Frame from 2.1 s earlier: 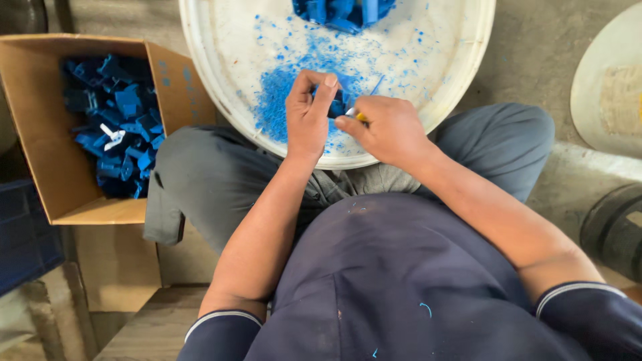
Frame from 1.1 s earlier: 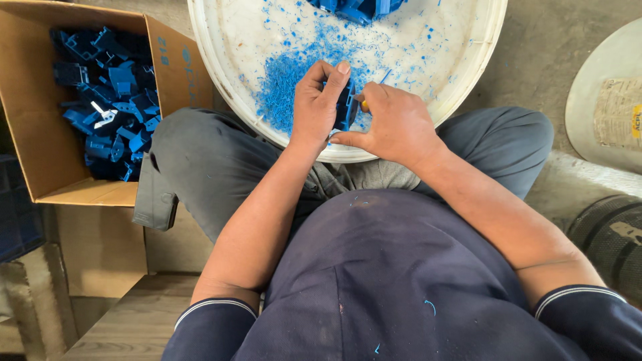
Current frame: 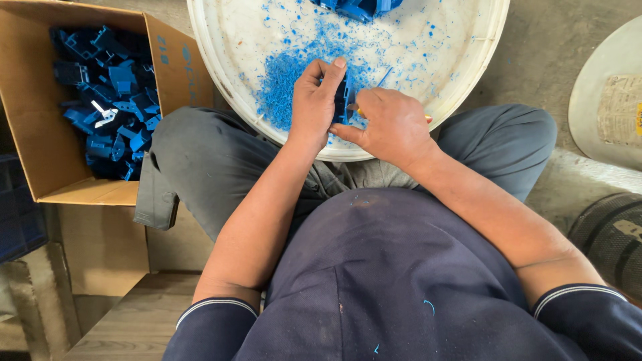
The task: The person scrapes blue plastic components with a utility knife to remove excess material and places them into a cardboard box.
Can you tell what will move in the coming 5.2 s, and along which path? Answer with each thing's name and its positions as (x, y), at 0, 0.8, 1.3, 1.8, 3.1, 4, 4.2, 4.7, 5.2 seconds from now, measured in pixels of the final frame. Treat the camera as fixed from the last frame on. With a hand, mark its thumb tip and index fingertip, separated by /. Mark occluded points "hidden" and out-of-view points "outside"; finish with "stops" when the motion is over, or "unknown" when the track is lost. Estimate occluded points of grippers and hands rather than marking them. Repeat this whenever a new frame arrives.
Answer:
yellow utility knife: (387, 113) (387, 114) (374, 103) (391, 101) (369, 121) (371, 108) (371, 109) (370, 99) (368, 89)
left hand: (339, 61)/(334, 84) (339, 61)/(333, 84) (314, 56)/(321, 73) (328, 57)/(327, 78) (338, 61)/(330, 78) (334, 64)/(329, 75) (334, 65)/(330, 75) (323, 58)/(323, 76) (338, 63)/(336, 84)
right hand: (335, 132)/(364, 114) (335, 132)/(360, 116) (337, 121)/(364, 106) (336, 123)/(367, 104) (338, 128)/(371, 127) (343, 109)/(373, 116) (343, 109)/(372, 118) (366, 94)/(371, 104) (360, 81)/(374, 82)

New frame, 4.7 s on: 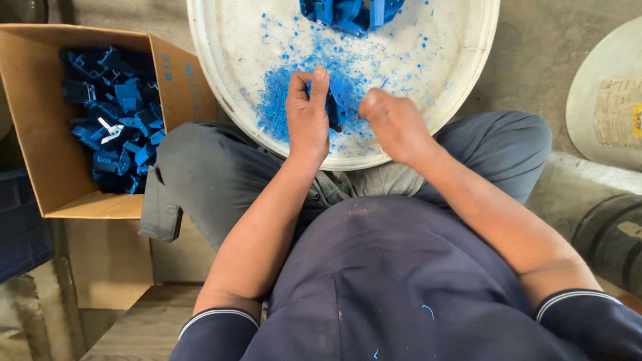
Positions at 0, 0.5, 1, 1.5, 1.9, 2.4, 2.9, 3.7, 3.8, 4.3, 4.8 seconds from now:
blue plastic component: (336, 102) (343, 112) (339, 109) (340, 98) (339, 100) (341, 104) (344, 108) (340, 104) (340, 103) (341, 102) (338, 88)
yellow utility knife: (366, 108) (364, 98) (372, 98) (381, 99) (375, 107) (389, 110) (393, 122) (373, 126) (377, 122) (380, 128) (381, 123)
left hand: (319, 70)/(320, 88) (334, 75)/(333, 94) (330, 74)/(328, 92) (329, 76)/(333, 82) (322, 76)/(334, 82) (324, 77)/(337, 85) (322, 74)/(337, 89) (320, 74)/(335, 83) (322, 76)/(334, 83) (326, 80)/(333, 78) (340, 84)/(329, 71)
right hand: (362, 104)/(367, 113) (355, 91)/(369, 91) (354, 125)/(365, 123) (348, 117)/(367, 95) (341, 131)/(364, 105) (341, 133)/(365, 108) (341, 138)/(373, 122) (342, 138)/(374, 133) (344, 137)/(372, 127) (359, 122)/(362, 121) (362, 108)/(364, 113)

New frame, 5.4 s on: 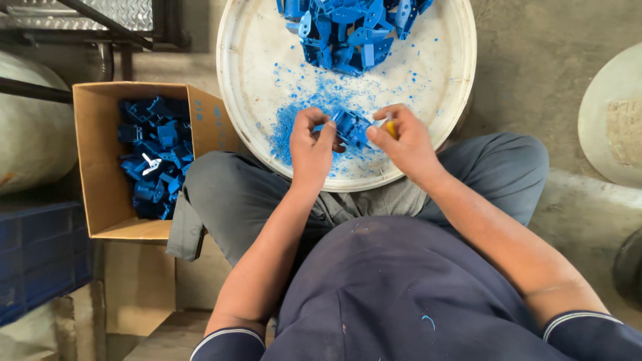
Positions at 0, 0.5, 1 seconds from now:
blue plastic component: (351, 128) (387, 110) (358, 140)
yellow utility knife: (390, 127) (407, 142) (378, 133)
left hand: (332, 123)/(326, 115) (546, 321)/(577, 284) unknown
right hand: (369, 133)/(374, 123) (388, 117)/(392, 107) (364, 143)/(372, 127)

